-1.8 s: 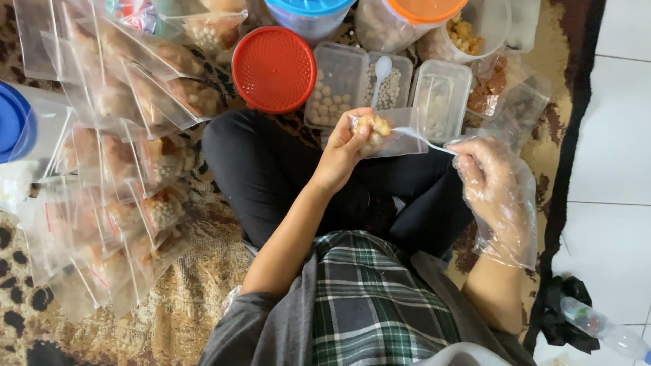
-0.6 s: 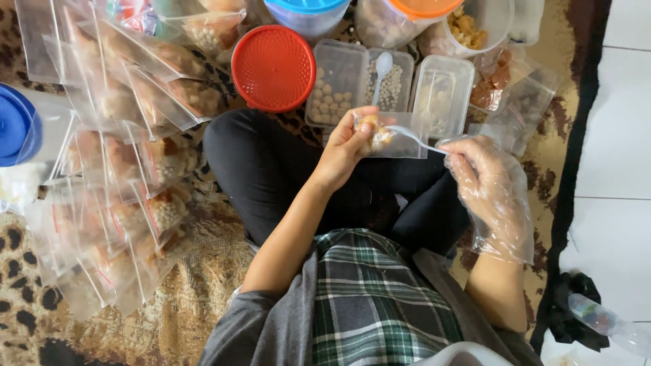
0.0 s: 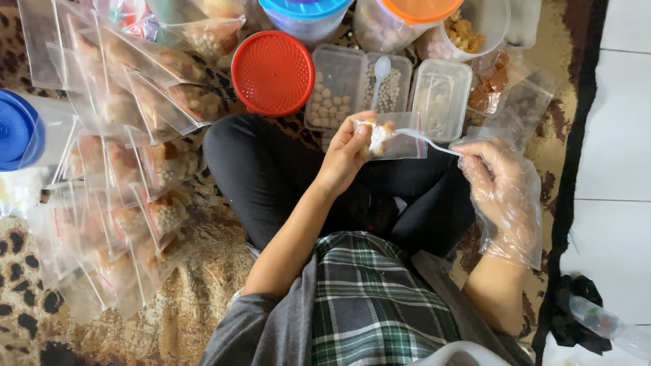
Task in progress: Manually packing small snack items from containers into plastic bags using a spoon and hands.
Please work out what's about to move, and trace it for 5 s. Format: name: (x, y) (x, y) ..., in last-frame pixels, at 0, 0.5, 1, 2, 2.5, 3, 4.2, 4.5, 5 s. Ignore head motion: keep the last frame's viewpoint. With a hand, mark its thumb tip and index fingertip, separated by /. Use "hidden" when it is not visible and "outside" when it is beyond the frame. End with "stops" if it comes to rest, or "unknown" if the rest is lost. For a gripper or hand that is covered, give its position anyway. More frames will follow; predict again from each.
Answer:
small zip bag of yellow snack pieces: (390, 136) (383, 135) (348, 113) (359, 102) (360, 104) (360, 103) (362, 104) (356, 103) (329, 87)
white plastic spoon: (427, 140) (411, 142) (479, 54) hidden hidden (482, 26) (453, 28) (485, 28) (504, 32)
left hand: (366, 127)/(375, 117) (373, 131)/(373, 115) (331, 107)/(330, 95) (340, 94)/(345, 87) (342, 94)/(345, 89) (342, 94)/(346, 88) (344, 92)/(349, 87) (338, 90)/(341, 85) (302, 75)/(313, 72)
right hand: (468, 156)/(455, 152) (449, 154)/(441, 152) (506, 65)/(496, 56) (490, 25)/(501, 37) (471, 56)/(475, 63) (511, 19)/(505, 28) (467, 39)/(466, 25) (497, 38)/(495, 26) (505, 60)/(508, 33)

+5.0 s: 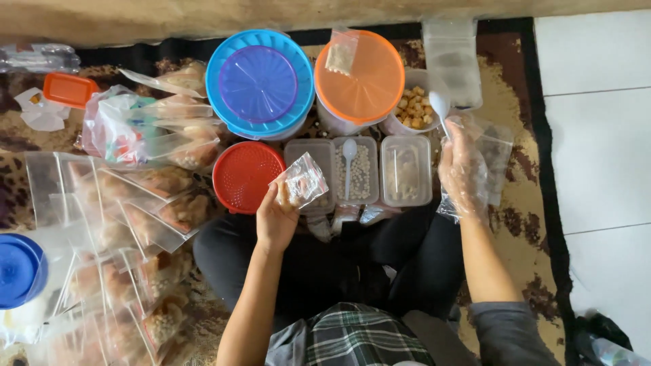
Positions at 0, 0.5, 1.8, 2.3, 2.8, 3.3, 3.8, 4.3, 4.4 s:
small zip bag of yellow snack pieces: (301, 182) (293, 188) (299, 195) (304, 190) (300, 189) (302, 191) (305, 193) (310, 203) (317, 207)
white plastic spoon: (442, 115) (374, 75) (364, 82) stops
round purple lid: (257, 83) (257, 83) (261, 110) (467, 97) (421, 96) stops
left hand: (274, 178)/(285, 171) (260, 185)/(276, 173) (278, 186)/(288, 175) (277, 187)/(288, 175) (274, 186)/(285, 174) (274, 188)/(286, 175) (277, 192)/(290, 182) (284, 209)/(290, 189) (296, 216)/(296, 193)
right hand: (448, 139)/(444, 120) (358, 112)/(378, 81) (267, 155)/(270, 148) (437, 131)/(445, 131) (407, 128)/(412, 123) (403, 134)/(405, 98) (398, 136)/(400, 98) (375, 202)/(376, 183) (361, 225)/(356, 211)

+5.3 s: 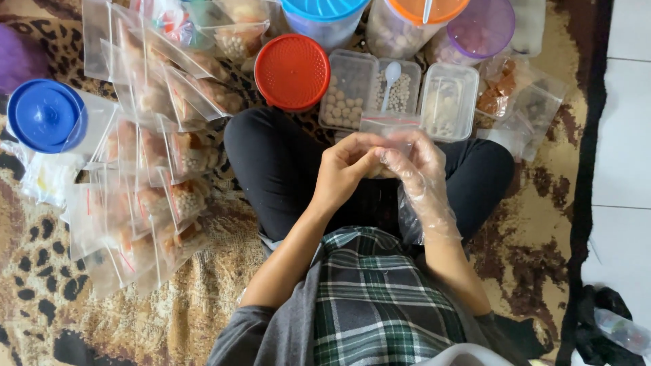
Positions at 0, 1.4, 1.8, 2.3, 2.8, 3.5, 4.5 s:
small zip bag of yellow snack pieces: (388, 137) (385, 171) (385, 170) (375, 169) (380, 178) (379, 172) (379, 168)
left hand: (385, 153)/(384, 141) (383, 156)/(384, 148) (382, 155)/(386, 148) (359, 140)/(365, 141) (374, 150)/(376, 149) (365, 146)/(368, 149) (373, 151)/(373, 152)
right hand: (379, 148)/(389, 140) (386, 141)/(394, 143) (418, 135)/(404, 146) (410, 138)/(392, 149) (385, 142)/(390, 154) (425, 136)/(397, 154) (405, 146)/(400, 160)

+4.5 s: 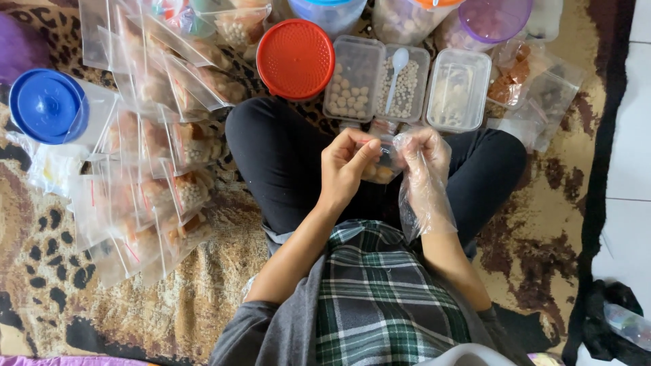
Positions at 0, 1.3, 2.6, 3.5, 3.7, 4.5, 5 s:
small zip bag of yellow snack pieces: (382, 160) (377, 161) (372, 128) (298, 101) (307, 104) (394, 96) outside
white plastic spoon: hidden hidden outside (390, 81) (361, 91) (359, 82) (359, 82)
left hand: (377, 141)/(376, 142) (365, 132)/(388, 141) (373, 126)/(363, 104) (298, 108)/(281, 91) (308, 111)/(287, 91) (394, 100)/(382, 65) outside
right hand: (409, 136)/(404, 151) (412, 129)/(408, 145) (418, 87)/(421, 72) (387, 104)/(396, 98) (360, 113)/(366, 103) (412, 95)/(413, 92) outside

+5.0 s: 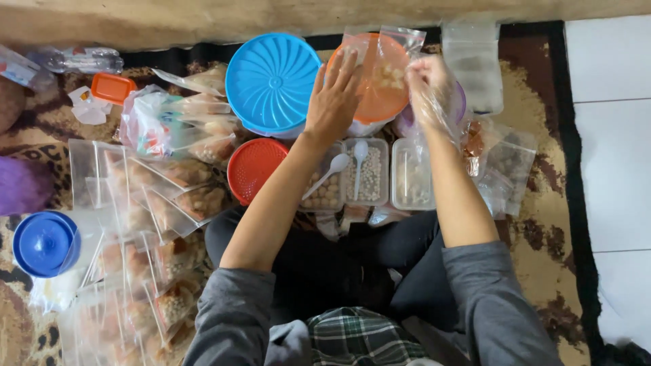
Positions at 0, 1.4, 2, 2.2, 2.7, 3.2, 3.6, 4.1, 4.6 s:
large empty clear zip bag: (473, 67) (473, 67) (474, 54) (475, 55) (514, 90) (368, 201) (348, 207) (337, 202) (325, 191)
left hand: (357, 97)/(362, 69) (269, 204)/(263, 191) (272, 195)/(269, 183) (267, 198)/(263, 187) (273, 226)/(271, 212) (324, 212)/(335, 187) (298, 203)/(312, 177) (282, 169)/(311, 158) (292, 216)/(306, 193)
right hand: (411, 75)/(412, 69) (461, 85)/(470, 84) (480, 66)/(477, 72) (510, 71)/(505, 60) (564, 125)/(539, 105) (426, 227)/(404, 212) (415, 242)/(394, 224) (386, 257)/(364, 251) (388, 236)/(393, 221)

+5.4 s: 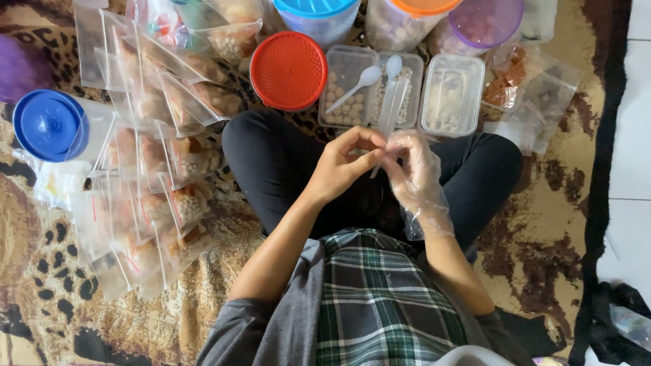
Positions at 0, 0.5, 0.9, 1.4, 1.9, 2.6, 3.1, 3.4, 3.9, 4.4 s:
large empty clear zip bag: (389, 122) (386, 121) (385, 125) (394, 109) (401, 92) (373, 95) (367, 99) (362, 101) (351, 83) (365, 93)
left hand: (383, 153)/(383, 143) (378, 159)/(380, 146) (376, 161)/(379, 149) (377, 160)/(375, 162) (379, 156)/(387, 130) (389, 154)/(374, 150) (390, 159)/(384, 164) (388, 158)/(385, 162) (381, 136)/(382, 139) (378, 154)/(373, 163)
right hand: (378, 149)/(388, 145) (383, 153)/(386, 149) (382, 157)/(385, 152) (382, 147)/(391, 148) (382, 151)/(389, 150) (393, 117)/(437, 99) (387, 110)/(421, 100) (396, 102)/(391, 109) (380, 142)/(392, 112) (372, 151)/(379, 141)

